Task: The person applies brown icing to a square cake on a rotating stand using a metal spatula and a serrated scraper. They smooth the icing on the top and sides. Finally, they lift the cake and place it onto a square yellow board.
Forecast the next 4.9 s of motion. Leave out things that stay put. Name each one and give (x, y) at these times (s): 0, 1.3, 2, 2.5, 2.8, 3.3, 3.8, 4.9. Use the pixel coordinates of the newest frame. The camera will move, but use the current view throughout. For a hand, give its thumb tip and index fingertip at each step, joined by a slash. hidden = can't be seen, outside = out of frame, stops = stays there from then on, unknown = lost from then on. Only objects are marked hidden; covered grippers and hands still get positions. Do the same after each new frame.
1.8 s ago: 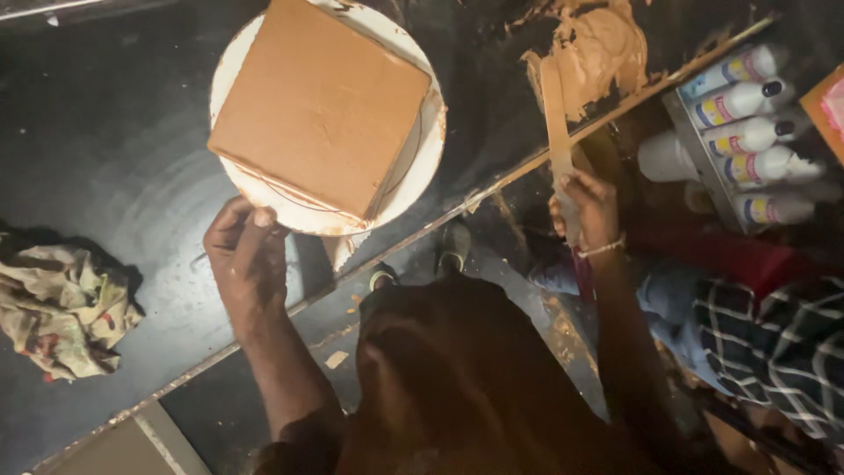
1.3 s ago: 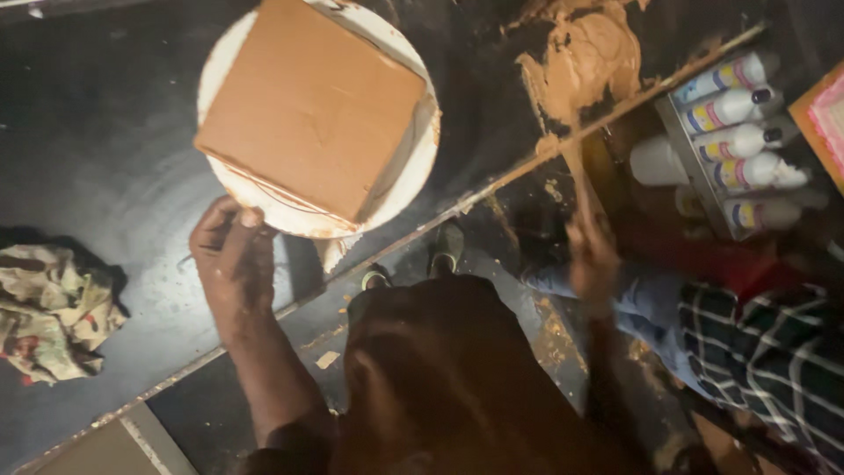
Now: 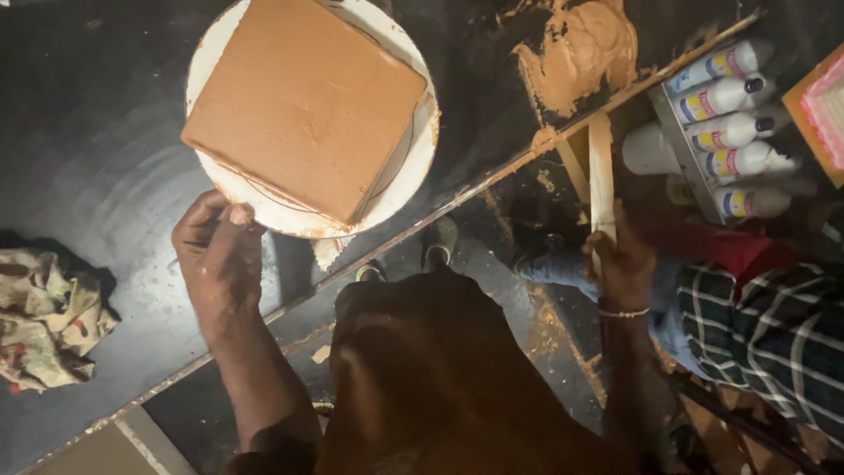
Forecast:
square brown iced cake: (305, 106) (308, 107) (266, 104) (266, 104) (266, 104) (292, 88) (279, 89) (280, 102)
white rotating cake stand: (313, 115) (319, 117) (289, 114) (289, 114) (289, 114) (297, 98) (281, 103) (291, 113)
long metal spatula: (601, 205) (587, 160) (534, 191) (526, 159) (562, 110) (576, 113) (511, 199) (576, 137)
left hand: (243, 212)/(247, 196) (237, 205)/(242, 191) (223, 216)/(225, 198) (225, 219)/(229, 204) (212, 213)/(217, 200) (228, 209)/(230, 184) (273, 224)/(265, 191) (247, 224)/(247, 194)
right hand: (595, 239)/(614, 203) (599, 213)/(607, 177) (568, 220)/(565, 185) (569, 215)/(555, 174) (569, 156)/(573, 113) (564, 192)/(555, 144) (539, 228)/(526, 213) (589, 222)/(584, 197)

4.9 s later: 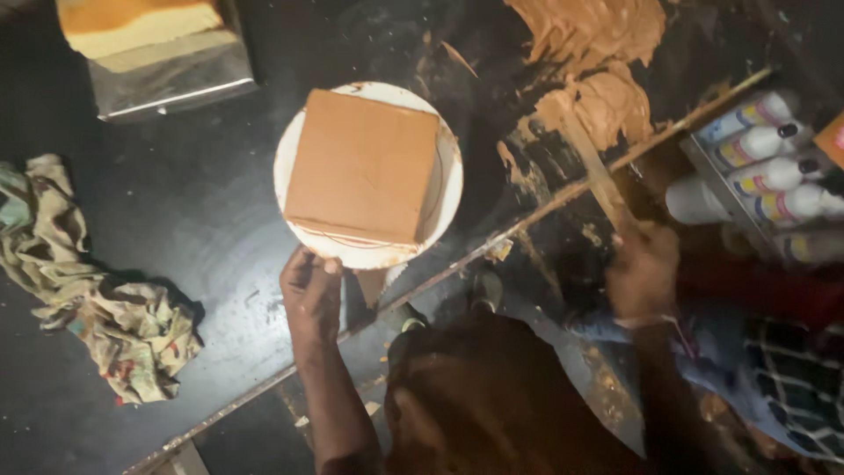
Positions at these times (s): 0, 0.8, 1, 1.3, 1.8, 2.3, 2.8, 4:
long metal spatula: (600, 182) (602, 222) (565, 169) (545, 168) (536, 185) (538, 235) (567, 210) (529, 149)
left hand: (336, 260)/(335, 238) (341, 267)/(332, 240) (342, 266)/(334, 240) (339, 266)/(332, 241) (340, 265)/(330, 240) (346, 264)/(335, 237) (374, 270)/(358, 238) (336, 255)/(348, 242)
right hand: (621, 255)/(614, 233) (634, 265)/(622, 230) (601, 226)/(598, 179) (570, 213)/(566, 161) (576, 229)/(565, 180) (580, 279)/(558, 240) (594, 283)/(579, 259) (582, 200)/(569, 151)

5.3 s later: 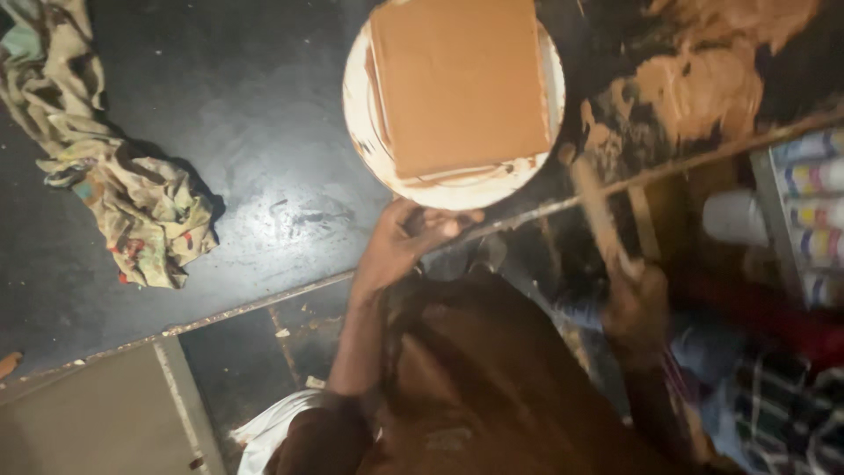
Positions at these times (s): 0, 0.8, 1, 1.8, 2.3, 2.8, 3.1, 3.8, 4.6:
long metal spatula: (604, 231) (630, 123) (622, 137) (629, 214) (657, 192) (625, 144) (600, 220) (584, 279) (628, 242)
left hand: (453, 225)/(456, 193) (405, 200)/(412, 192) (410, 200)/(416, 190) (456, 222)/(459, 197) (395, 190)/(400, 183) (408, 193)/(409, 185) (411, 198)/(408, 174) (407, 203)/(411, 184) (405, 198)/(406, 183)
right hand: (615, 293)/(614, 272) (675, 196)/(676, 135) (669, 206)/(663, 151) (639, 279)/(644, 246) (684, 264)/(694, 213) (665, 218)/(667, 169) (635, 267)/(633, 237) (636, 327)/(623, 310) (693, 288)/(675, 246)

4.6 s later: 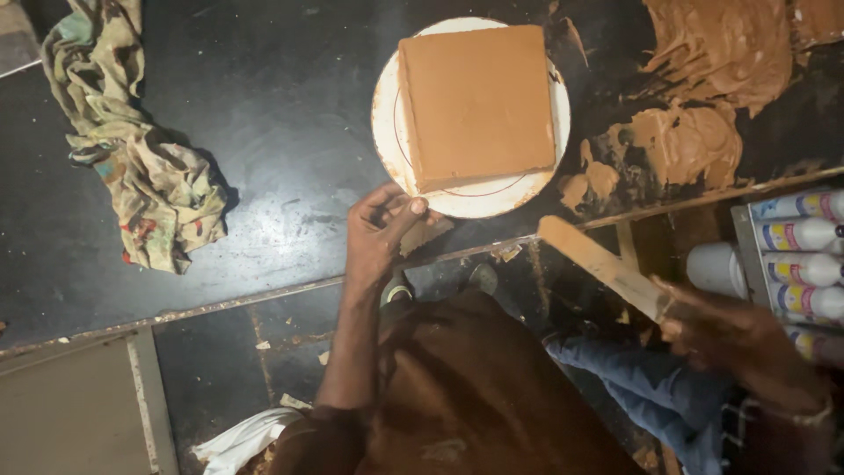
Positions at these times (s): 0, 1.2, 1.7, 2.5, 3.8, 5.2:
square brown iced cake: (476, 107) (440, 105) (471, 104) (474, 109) (454, 95) (454, 95)
white rotating cake stand: (471, 117) (439, 117) (468, 115) (468, 120) (452, 108) (452, 108)
long metal spatula: (620, 277) (595, 216) (628, 199) (618, 234) (583, 223) (410, 276)
stained patterned cloth: (132, 145) (132, 145) (132, 145) (132, 145) (132, 145) (99, 133)
left hand: (424, 204)/(426, 192) (438, 215)/(431, 197) (476, 220)/(473, 202) (459, 239)/(460, 218) (355, 167)/(351, 144) (158, 167)/(116, 132)
right hand: (677, 326)/(663, 285) (659, 259)/(646, 240) (620, 247)/(633, 232) (620, 281)/(621, 265) (569, 286)/(583, 252) (448, 320)/(444, 279)

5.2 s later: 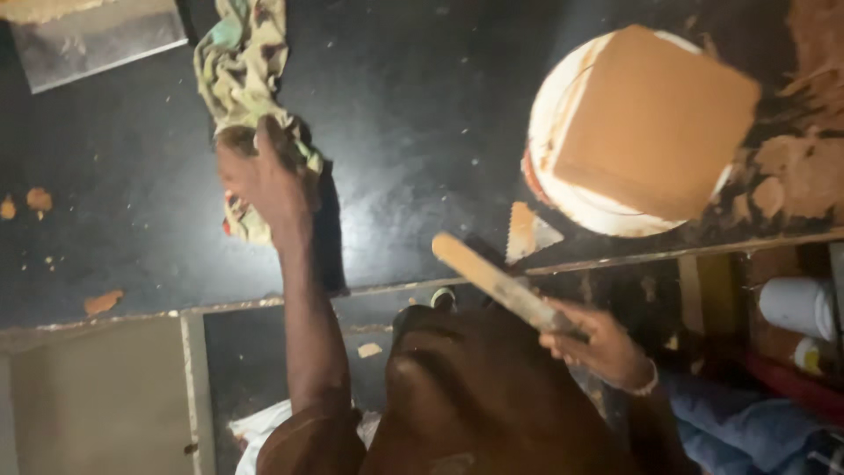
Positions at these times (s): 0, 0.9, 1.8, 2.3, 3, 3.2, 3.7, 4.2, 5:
long metal spatula: (508, 290) (429, 225) (326, 63) (448, 257) (634, 472) outside outside (616, 474) (635, 359)
stained patterned cloth: (253, 116) (240, 134) (271, 100) (288, 92) (266, 130) stops
square yellow board: hidden hidden hidden hidden hidden hidden hidden (560, 283) (387, 273)
left hand: (288, 153)/(263, 116) (290, 223)/(267, 207) (285, 170)/(294, 161) (310, 146)/(242, 119) (516, 255)/(511, 253) (517, 218)/(516, 216) (517, 205)/(519, 201) (534, 296)/(538, 294) (345, 313)/(348, 301)
right hand: (549, 342)/(542, 298) (424, 316)/(420, 254) (305, 185)/(311, 167) (488, 338)/(469, 312) outside outside outside outside/(610, 474) (644, 416)/(644, 386)

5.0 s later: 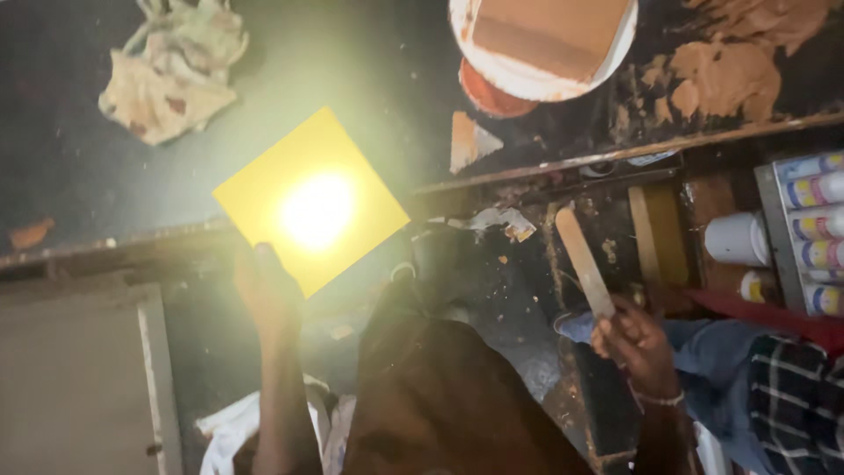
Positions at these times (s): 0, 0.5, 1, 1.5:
long metal spatula: (589, 272) (689, 219) (699, 152) (697, 152)
square yellow board: (311, 203) (308, 107) (336, 67) (340, 91)
left hand: (267, 247)/(272, 239) (242, 128)/(252, 120) (278, 93)/(287, 92) (290, 120)/(295, 123)
right hand: (605, 326)/(602, 298) (672, 264)/(684, 252) (694, 200)/(715, 174) (697, 197)/(714, 170)

